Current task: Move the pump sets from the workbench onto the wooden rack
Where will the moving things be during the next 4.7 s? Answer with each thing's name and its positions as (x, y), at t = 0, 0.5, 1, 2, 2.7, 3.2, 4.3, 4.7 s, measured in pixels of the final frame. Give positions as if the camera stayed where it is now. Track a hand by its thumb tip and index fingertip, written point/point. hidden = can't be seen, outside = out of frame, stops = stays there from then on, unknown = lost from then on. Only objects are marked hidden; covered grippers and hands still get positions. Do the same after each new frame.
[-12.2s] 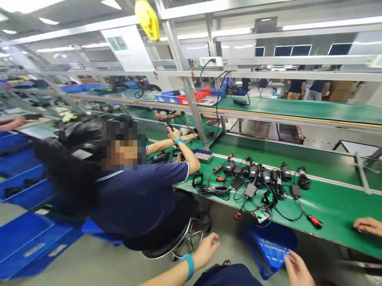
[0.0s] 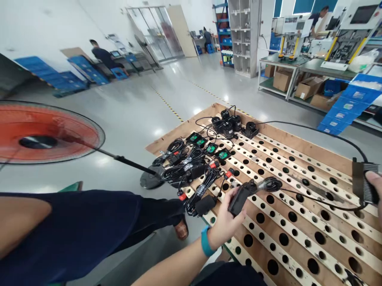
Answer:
black pump set with controller, cable and adapter: (267, 185) (247, 188) (247, 202) hidden (231, 164) (250, 200) (228, 197) (229, 204)
left hand: (246, 210)/(240, 190) (231, 232)/(231, 206) (219, 261)/(226, 227) (231, 172)/(234, 169) (221, 168)/(223, 165) (223, 196)/(227, 192) (223, 208)/(224, 191) (226, 204)/(235, 191)

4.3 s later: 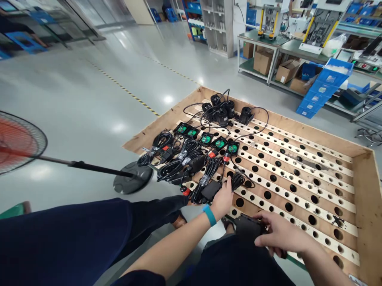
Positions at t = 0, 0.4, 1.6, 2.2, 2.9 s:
black pump set with controller, cable and adapter: (238, 181) (240, 187) (240, 152) (233, 140) (233, 142)
left hand: (231, 192)/(230, 177) (235, 188)/(241, 175) (242, 146)/(233, 138) (236, 148)/(234, 139) (240, 148)/(233, 138)
right hand: (256, 241)/(251, 221) (239, 220)/(247, 218) unknown

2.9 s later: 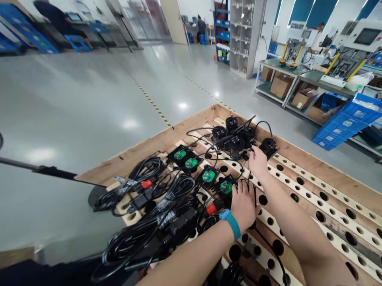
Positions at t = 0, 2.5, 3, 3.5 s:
left hand: (261, 204)/(251, 182) outside unknown

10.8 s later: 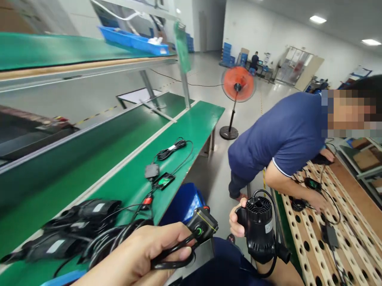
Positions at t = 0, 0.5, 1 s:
black pump set with controller and coiled cable: hidden (364, 267) outside

